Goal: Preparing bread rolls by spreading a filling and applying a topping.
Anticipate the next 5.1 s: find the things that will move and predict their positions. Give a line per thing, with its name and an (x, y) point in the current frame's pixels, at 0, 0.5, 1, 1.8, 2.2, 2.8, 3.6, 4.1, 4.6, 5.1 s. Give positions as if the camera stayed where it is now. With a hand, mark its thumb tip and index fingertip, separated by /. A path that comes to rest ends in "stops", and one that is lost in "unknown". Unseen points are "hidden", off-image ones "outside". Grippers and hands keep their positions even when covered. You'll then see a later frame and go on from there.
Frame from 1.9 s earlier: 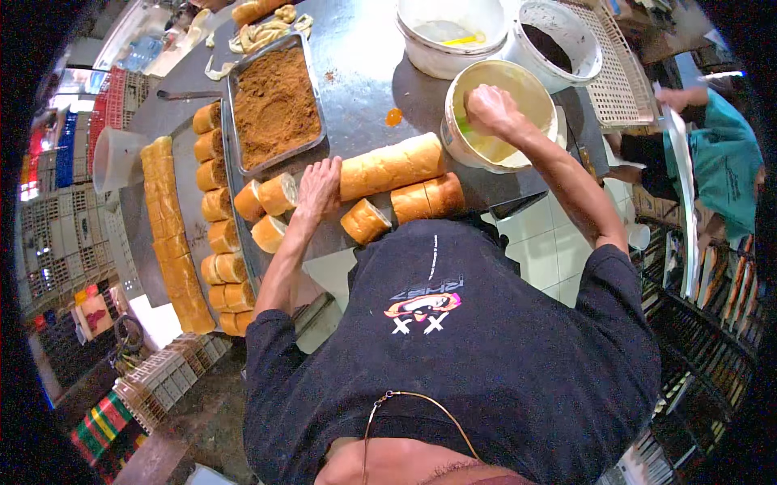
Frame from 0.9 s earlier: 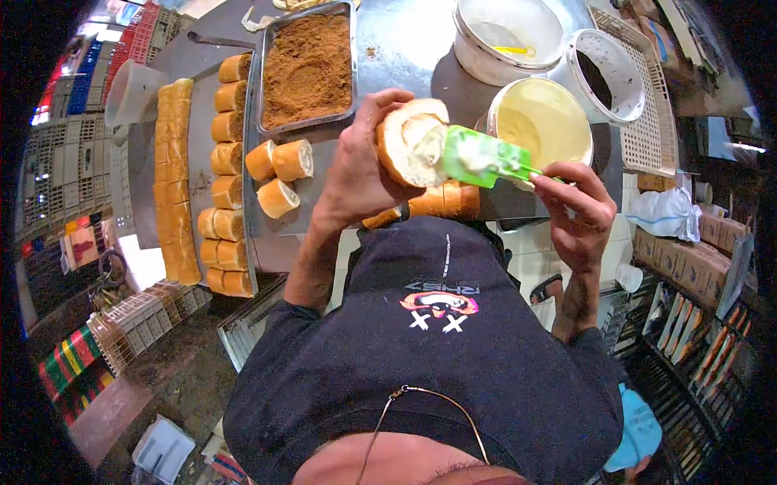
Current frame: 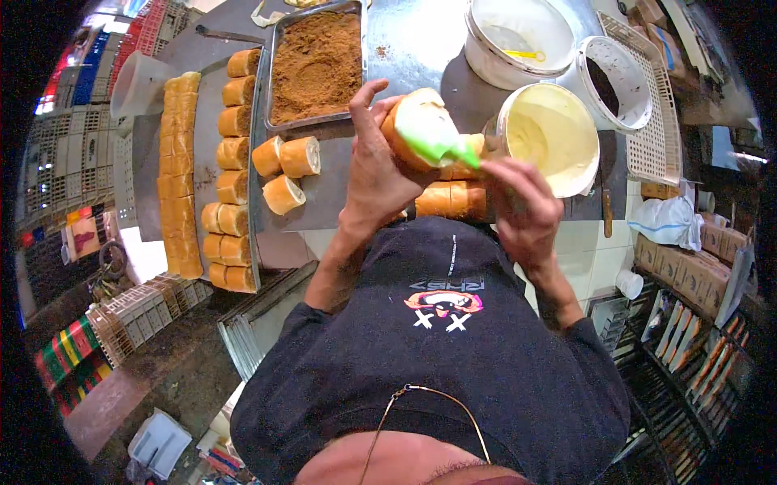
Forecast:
green spatula: (447, 148) (556, 132) (538, 156) (481, 145) (446, 128) (583, 110) (514, 130) (516, 150) (481, 166) (549, 136)
cut bread roll: (419, 130) (384, 143) (384, 147) (433, 127) (392, 122) (319, 197) stops
cut bread roll: (398, 210) (398, 210) (398, 210) (398, 210) (398, 210) (398, 210) (388, 210) (430, 173) (443, 189) (388, 177)
left hand: (446, 159)/(387, 80) (378, 148)/(386, 114) (352, 123)/(389, 117) (400, 95)/(455, 100) (356, 99)/(417, 82) (320, 206)/(317, 178) (369, 209)/(373, 195) (465, 211)/(435, 123) (466, 221)/(455, 121) (436, 215)/(398, 134)
right hand: (493, 183)/(487, 164) (568, 134)/(570, 134) (564, 161)/(561, 155) (521, 177)/(515, 167) (482, 182)/(474, 156) (592, 167)/(597, 136) (521, 138)/(521, 133) (547, 184)/(547, 164) (536, 194)/(521, 179) (574, 132)/(576, 136)

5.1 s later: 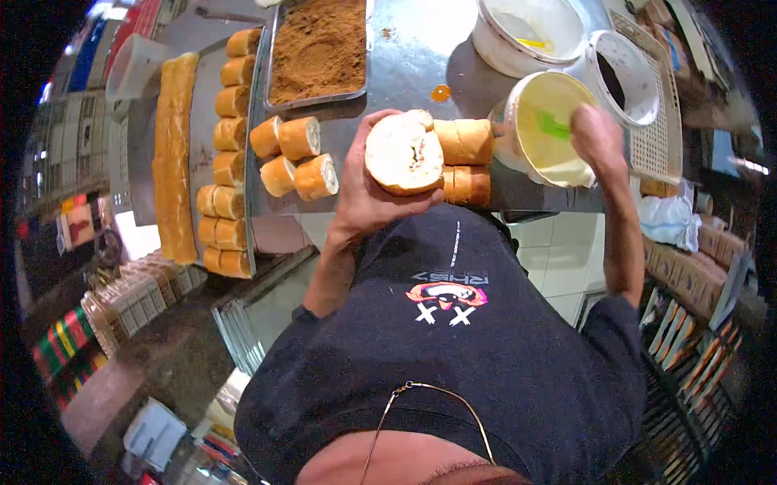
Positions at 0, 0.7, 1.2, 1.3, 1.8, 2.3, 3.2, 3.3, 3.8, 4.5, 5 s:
green spatula: (555, 126) (509, 117) (531, 132) (506, 126) (493, 81) (616, 97) (524, 109) (537, 112) (494, 154) (535, 124) (541, 113)
cut bread roll: (404, 153) (445, 134) (476, 118) (489, 114) (434, 110) (346, 127) stops
cut bread roll: (404, 140) (404, 140) (404, 140) (404, 140) (404, 140) (404, 140) (395, 137) (388, 130) (438, 119) (367, 168) (393, 186)
left hand: (442, 200)/(404, 116) (398, 108)/(427, 104) (416, 77)/(489, 96) (425, 65)/(503, 82) (400, 71)/(445, 73) (343, 131)/(349, 110) (390, 141)/(399, 118) (389, 138)/(396, 112) (469, 154)/(427, 60) (347, 163)/(371, 128) (362, 180)/(388, 150)
right hand: (580, 124)/(582, 128) (522, 112)/(524, 111) (550, 171)/(559, 154) (538, 171)/(541, 154) (521, 131)/(519, 117) (624, 133)/(632, 117) (543, 113)/(543, 117) (565, 126)/(564, 130) (541, 197)/(529, 168) (550, 113)/(552, 117) (566, 117)/(569, 117)

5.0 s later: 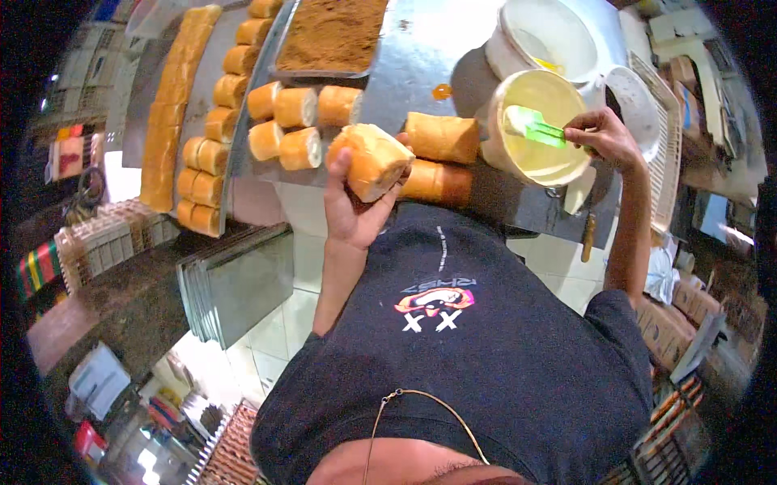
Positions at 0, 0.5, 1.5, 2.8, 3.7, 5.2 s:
green spatula: (538, 129) (508, 145) (577, 130) (504, 149) (513, 166) (547, 137)
cut bread roll: (370, 161) (477, 124) (346, 143) (353, 160) stops
cut bread roll: (420, 179) (420, 179) (420, 179) (414, 188) (491, 157) (485, 140)
left hand: (342, 150)/(375, 129) (416, 92)/(489, 92) (360, 157)/(338, 127) (404, 205)/(400, 166) (486, 190)/(466, 100) (422, 97)/(473, 109)
right hand: (562, 137)/(565, 138) (539, 181)/(541, 172) (589, 171)/(595, 156) (523, 138)/(523, 138) (558, 191)/(551, 178) (569, 173)/(569, 160)

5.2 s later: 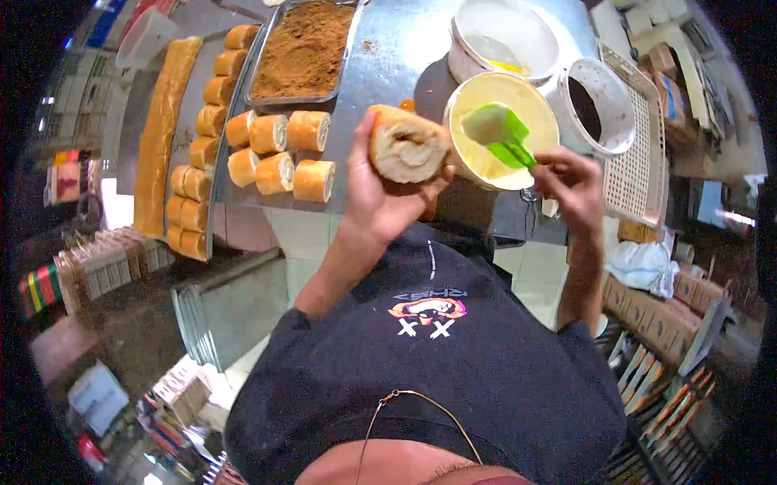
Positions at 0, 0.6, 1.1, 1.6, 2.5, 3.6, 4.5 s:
green spatula: (504, 137) (449, 140) (538, 104) (492, 133) (469, 158) (475, 153) (444, 142)
cut bread roll: (408, 144) (411, 144) (356, 102) (356, 110) stops
cut bread roll: (388, 151) (388, 151) (388, 151) (397, 151) (436, 149) (352, 173) (410, 147)
left hand: (368, 114)/(421, 119) (381, 108)/(433, 109) (360, 121)/(352, 81) (377, 163)/(396, 131) (456, 188)/(428, 112) (345, 178)/(357, 143) (373, 120)/(429, 118)
right hand: (530, 170)/(530, 157) (482, 158)/(478, 152) (547, 146)/(555, 130) (511, 125)/(512, 131) (513, 188)/(508, 170) (487, 142)/(486, 135) (479, 168)/(469, 161)

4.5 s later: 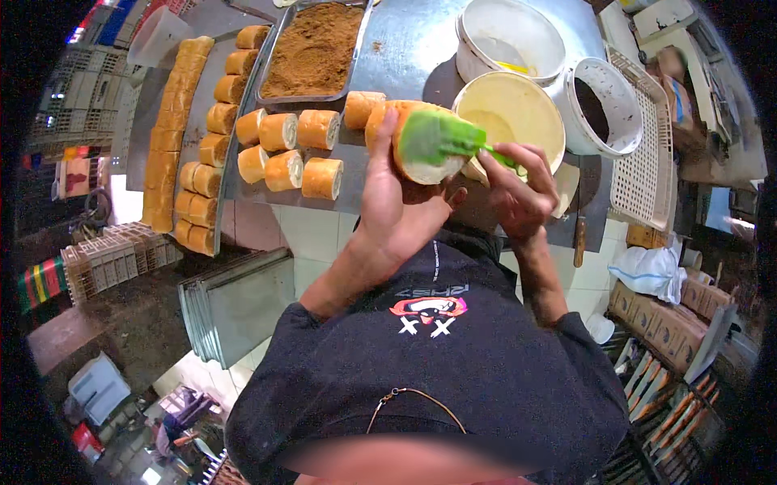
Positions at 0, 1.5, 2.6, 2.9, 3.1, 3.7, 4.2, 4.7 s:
green spatula: (452, 138) (484, 155) (464, 130) (501, 126) (511, 117) (475, 159) (464, 137) (465, 99)
cut bread roll: (416, 139) (357, 153) stops
cut bread roll: hidden (416, 139) (403, 156) (352, 151) (343, 163) (351, 163) (422, 125) (418, 131)
left hand: (382, 114)/(437, 113) (420, 152)/(416, 124) (436, 185)/(372, 105) (391, 168)/(327, 121) (336, 167)/(331, 136) (322, 153)/(348, 135) (374, 99)/(442, 98) (368, 107)/(429, 99)
right hand: (486, 164)/(476, 157) (492, 145)/(494, 141) (511, 178)/(501, 156) (542, 156)/(536, 143) (530, 113)/(532, 114) (501, 150)/(500, 147) (505, 174)/(502, 162) (489, 150)/(491, 133)

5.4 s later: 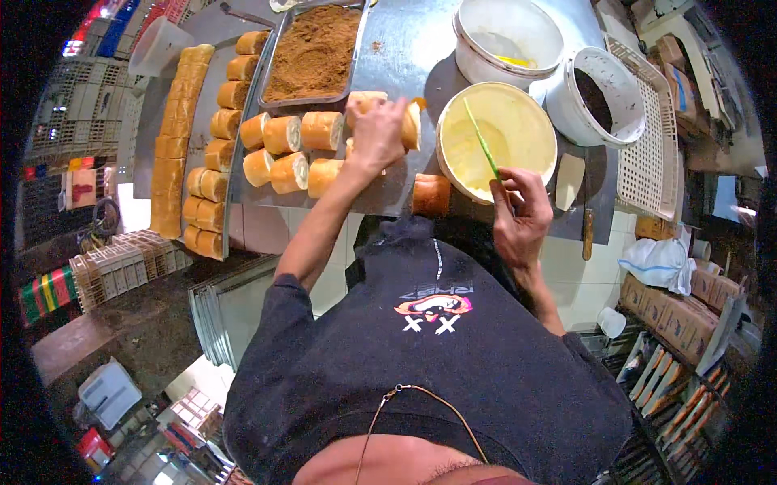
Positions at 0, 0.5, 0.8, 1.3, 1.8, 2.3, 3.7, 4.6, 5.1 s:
green spatula: (483, 145) (568, 143) (526, 148) (504, 172) (485, 158) (498, 147) (482, 172) (502, 158) (473, 144)
bucket of cream filling: (497, 142) (508, 143) (524, 145) stops
cut bread roll: (431, 195) (431, 195) (432, 192) (442, 191) (441, 135) (458, 141) (371, 149) (444, 120) (416, 125)
left hand: (398, 142)/(404, 105) (436, 195)/(433, 136) (433, 212)/(445, 167) (446, 214)/(441, 163) (465, 175)/(433, 85) (482, 186)/(428, 83) (351, 147)/(375, 128) (412, 88)/(473, 100) (377, 100)/(431, 100)
right hand: (494, 184)/(500, 172) (575, 180)/(581, 170) (547, 150)/(545, 150) (534, 163)/(530, 158) (522, 198)/(519, 177) (535, 184)/(536, 165) (500, 158)/(498, 152) (538, 186)/(537, 176) (500, 178)/(495, 163)

